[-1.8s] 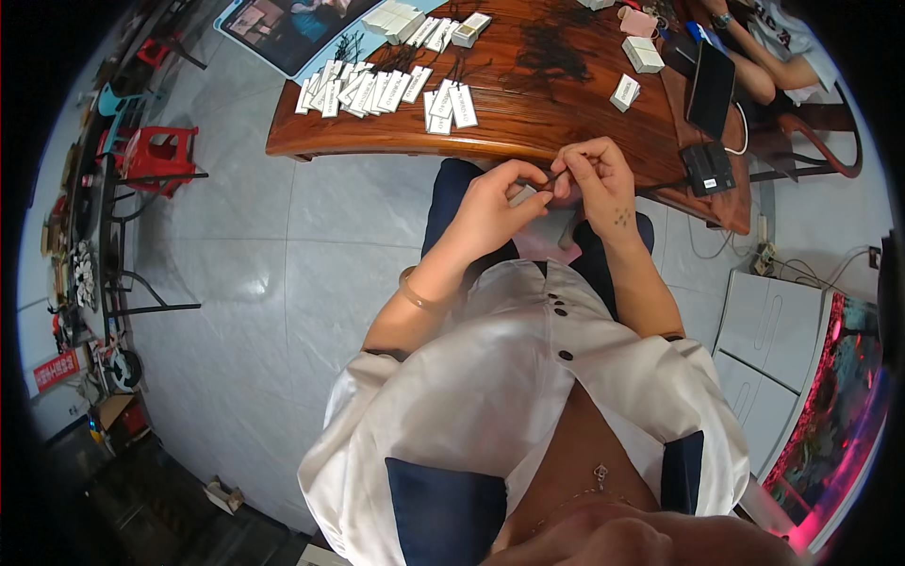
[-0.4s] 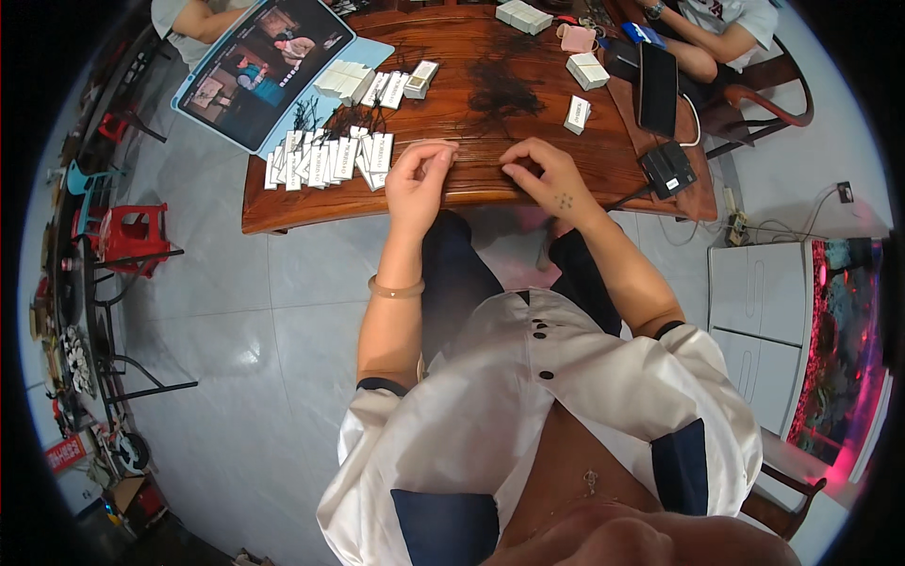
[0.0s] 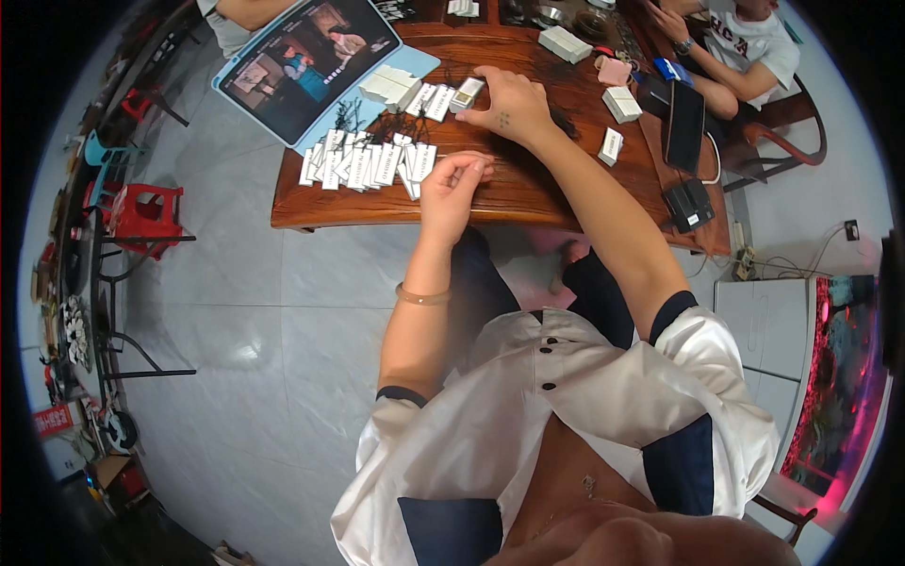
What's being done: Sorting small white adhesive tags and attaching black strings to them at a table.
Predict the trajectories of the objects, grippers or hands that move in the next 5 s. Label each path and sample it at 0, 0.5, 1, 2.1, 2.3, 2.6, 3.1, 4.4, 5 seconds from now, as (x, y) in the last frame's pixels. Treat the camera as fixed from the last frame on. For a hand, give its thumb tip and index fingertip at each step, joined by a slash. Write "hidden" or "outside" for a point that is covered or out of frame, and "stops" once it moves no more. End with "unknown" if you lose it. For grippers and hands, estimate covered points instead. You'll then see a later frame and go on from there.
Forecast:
stack of white tags: (467, 95) (480, 110) (467, 134) (466, 133) (463, 144) (475, 174) (492, 143) (491, 149) (493, 176)
left hand: (479, 163)/(484, 158) (450, 123)/(445, 117) (456, 126)/(466, 122) (455, 125)/(465, 117) (451, 137)/(462, 129) (468, 164)/(478, 159) (498, 145)/(484, 135) (478, 177)/(476, 169) (477, 170)/(492, 167)
right hand: (462, 116)/(483, 70) (479, 133)/(477, 87) (489, 140)/(483, 126) (563, 99)/(563, 78) (529, 153)/(515, 127) (536, 124)/(524, 108) (547, 118)/(543, 99) (494, 164)/(485, 119) (495, 206)/(489, 149)

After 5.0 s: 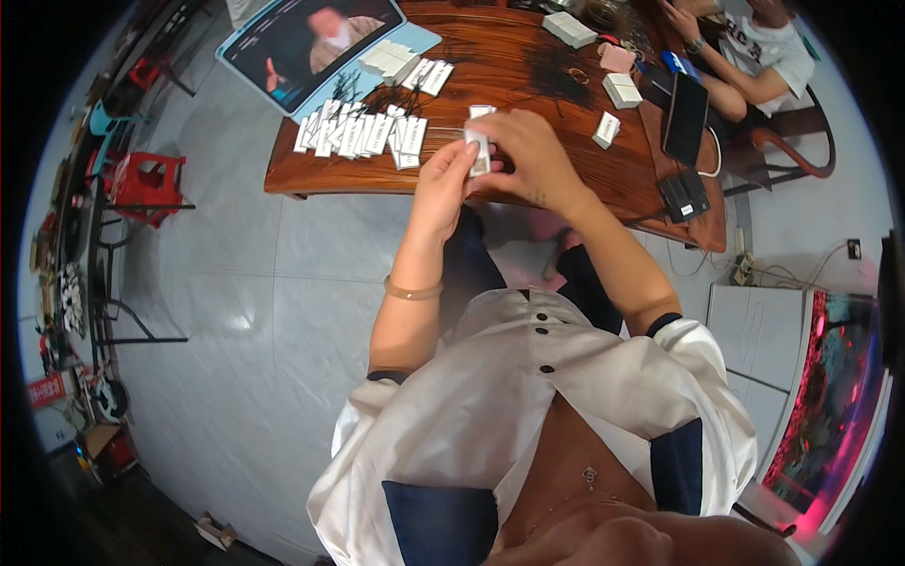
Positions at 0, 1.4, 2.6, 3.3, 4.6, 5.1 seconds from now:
stack of white tags: (478, 147) (482, 135) (485, 177) (499, 131) (481, 111) (483, 117)
left hand: (465, 144)/(482, 142) (492, 144)/(473, 130) (482, 198)/(478, 161) (510, 144)/(497, 120) (493, 123)/(467, 109) (497, 148)/(471, 126)
right hand: (480, 179)/(477, 123) (488, 139)/(484, 120) (515, 172)/(495, 153) (523, 128)/(507, 111) (497, 145)/(501, 105) (493, 139)/(485, 98)

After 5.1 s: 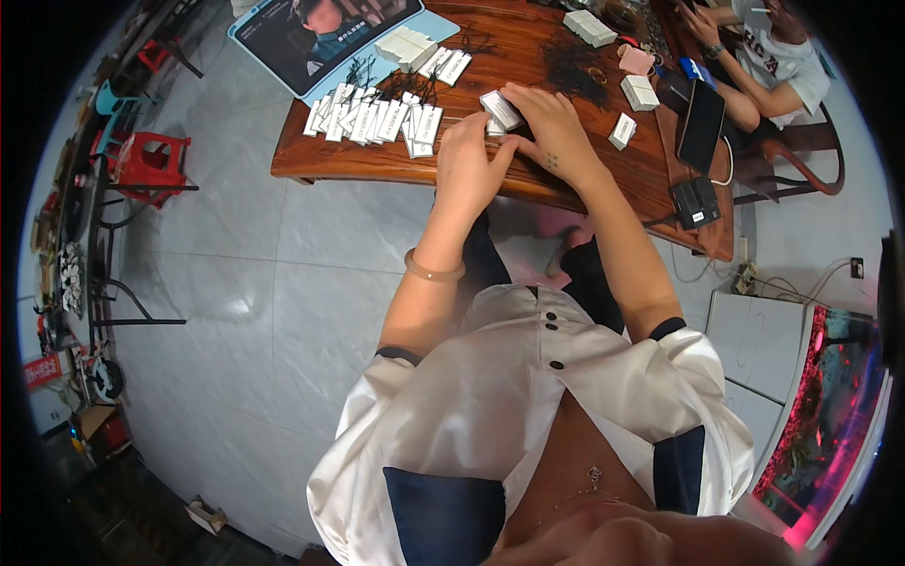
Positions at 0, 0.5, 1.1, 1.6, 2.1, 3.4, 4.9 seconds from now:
white printed tag: hidden hidden (496, 133) (499, 166) (513, 182) (527, 194) (492, 164)
left hand: (513, 142)/(488, 118) (503, 150)/(488, 129) (496, 145)/(491, 132) (492, 144)/(511, 147) (520, 168)/(534, 164) (531, 182)/(544, 186) (525, 168)/(513, 161)
right hand: (509, 133)/(504, 91) (522, 135)/(506, 109) (528, 129)/(520, 113) (549, 179)/(556, 166) (616, 138)/(633, 109) (536, 220)/(536, 167) (593, 192)/(598, 190)

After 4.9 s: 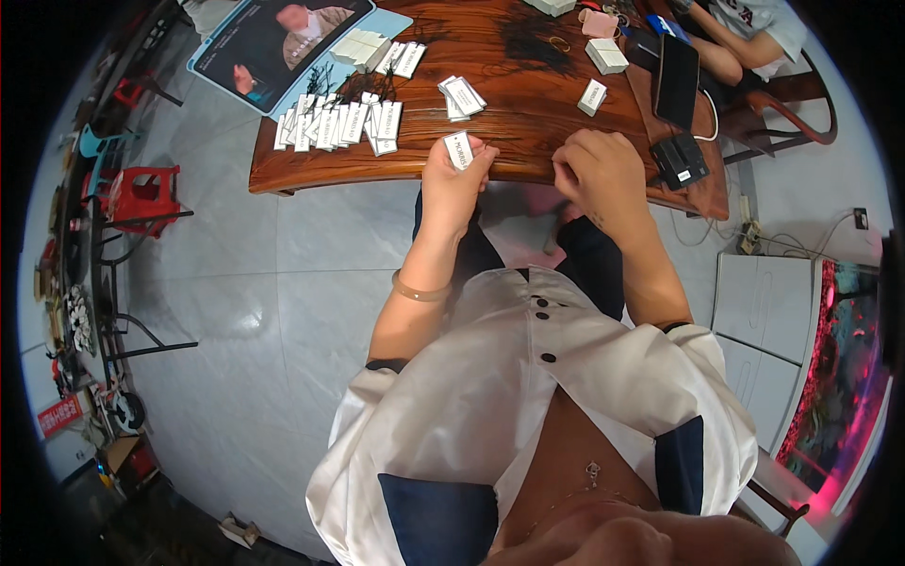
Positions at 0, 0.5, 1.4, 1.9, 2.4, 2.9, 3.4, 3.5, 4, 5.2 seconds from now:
white printed tag: (458, 150) (465, 154) (468, 161) (482, 156) (481, 149) (474, 151) (490, 165) (501, 173) (500, 171) (479, 178)
black string: hidden hidden (501, 156) (490, 153) (484, 152) (475, 155) (489, 158) (498, 161) (489, 161) (501, 170)
left hand: (492, 149)/(478, 144) (495, 149)/(480, 141) (491, 157)/(484, 150) (486, 160)/(495, 157) (478, 162)/(478, 140) (472, 162)/(468, 147) (486, 170)/(494, 167) (496, 179)/(506, 180) (499, 177)/(498, 178) (487, 172)/(494, 174)
right hand: (564, 164)/(568, 161) (514, 177)/(510, 132) (511, 168)/(516, 159) (492, 163)/(505, 155) (492, 159)/(493, 148) (483, 164)/(489, 160) (504, 147)/(502, 142) (506, 144)/(501, 145) (509, 149)/(501, 142) (511, 170)/(503, 153)

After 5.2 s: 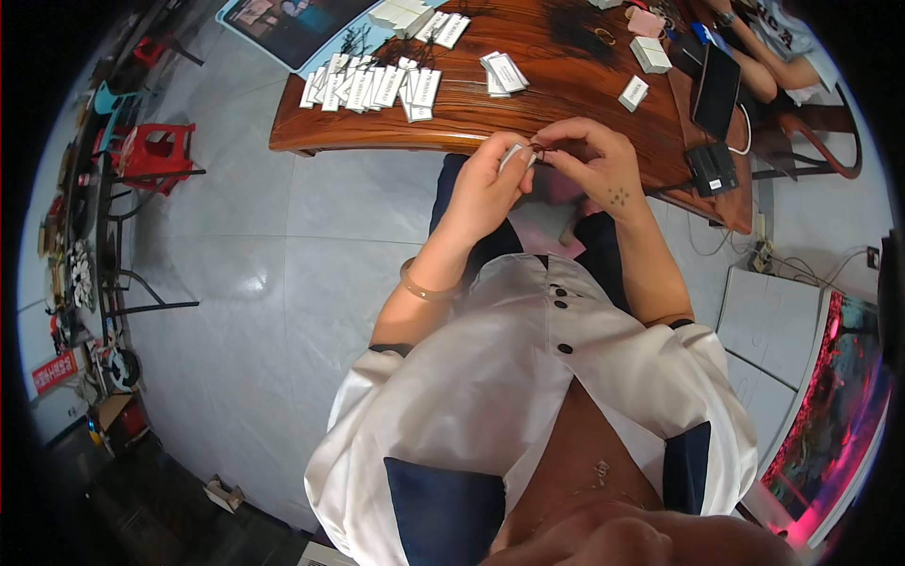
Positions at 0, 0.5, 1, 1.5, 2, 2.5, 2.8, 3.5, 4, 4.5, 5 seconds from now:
white printed tag: (515, 156) (528, 167) (525, 166) (514, 164) (519, 161) (534, 165) (533, 167) hidden hidden hidden hidden
black string: (539, 150) (556, 144) (551, 148) (554, 138) (547, 132) (559, 141) (567, 135) (558, 154) (528, 171) (548, 179) (546, 172)
left hand: (524, 150)/(531, 154) (538, 160)/(541, 161) (535, 162)/(536, 161) (535, 161)/(537, 168) (528, 159)/(537, 165) (544, 174)/(536, 173) (543, 179)/(535, 173) (533, 178)/(540, 169) (527, 161)/(532, 158) (543, 177)/(549, 173) (532, 163)/(538, 161)
right hand: (549, 152)/(543, 134) (572, 131)/(578, 113) (569, 123)/(546, 124) (579, 117)/(552, 116) (550, 142)/(533, 141) (549, 154)/(551, 157) (553, 158)/(558, 159) (573, 149)/(572, 143) (541, 193)/(542, 181) (554, 189)/(558, 169) (555, 171)/(559, 161)

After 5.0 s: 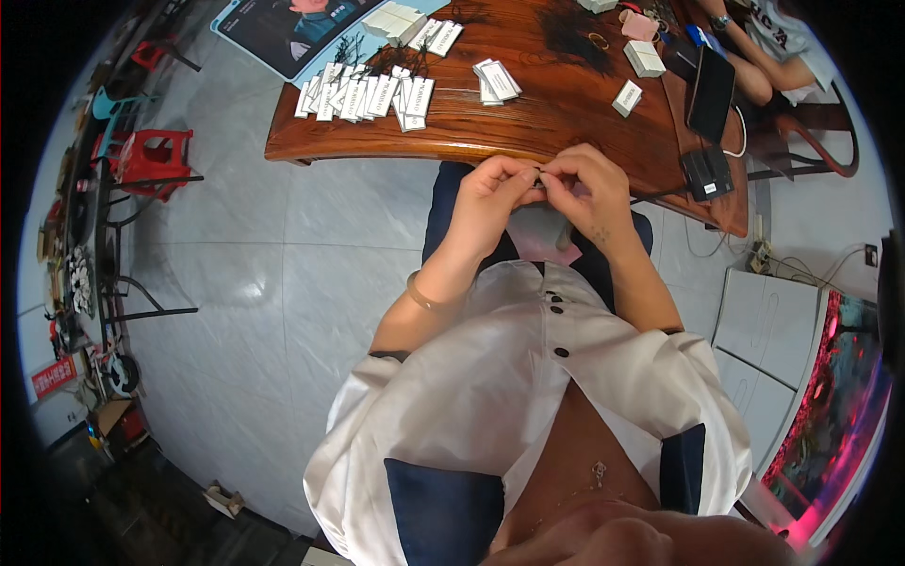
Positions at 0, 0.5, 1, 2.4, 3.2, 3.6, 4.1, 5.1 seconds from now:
black string: (539, 180) (549, 162) (554, 175) (427, 76) hidden hidden hidden hidden
white printed tag: hidden hidden hidden hidden (499, 80) (495, 101) (507, 161) (500, 162)
left hand: (526, 170)/(531, 169) (535, 173)/(539, 169) (542, 182)/(547, 175) (412, 96)/(407, 84) (474, 137)/(481, 129) (467, 129)/(489, 123) (499, 152)/(517, 147) (499, 152)/(514, 153)
right hand: (549, 179)/(552, 169) (562, 150)/(561, 144) (583, 137)/(578, 135) (507, 103)/(487, 61) (507, 102)/(487, 56) (500, 127)/(492, 77) (509, 191)/(507, 125) (619, 102)/(637, 77)

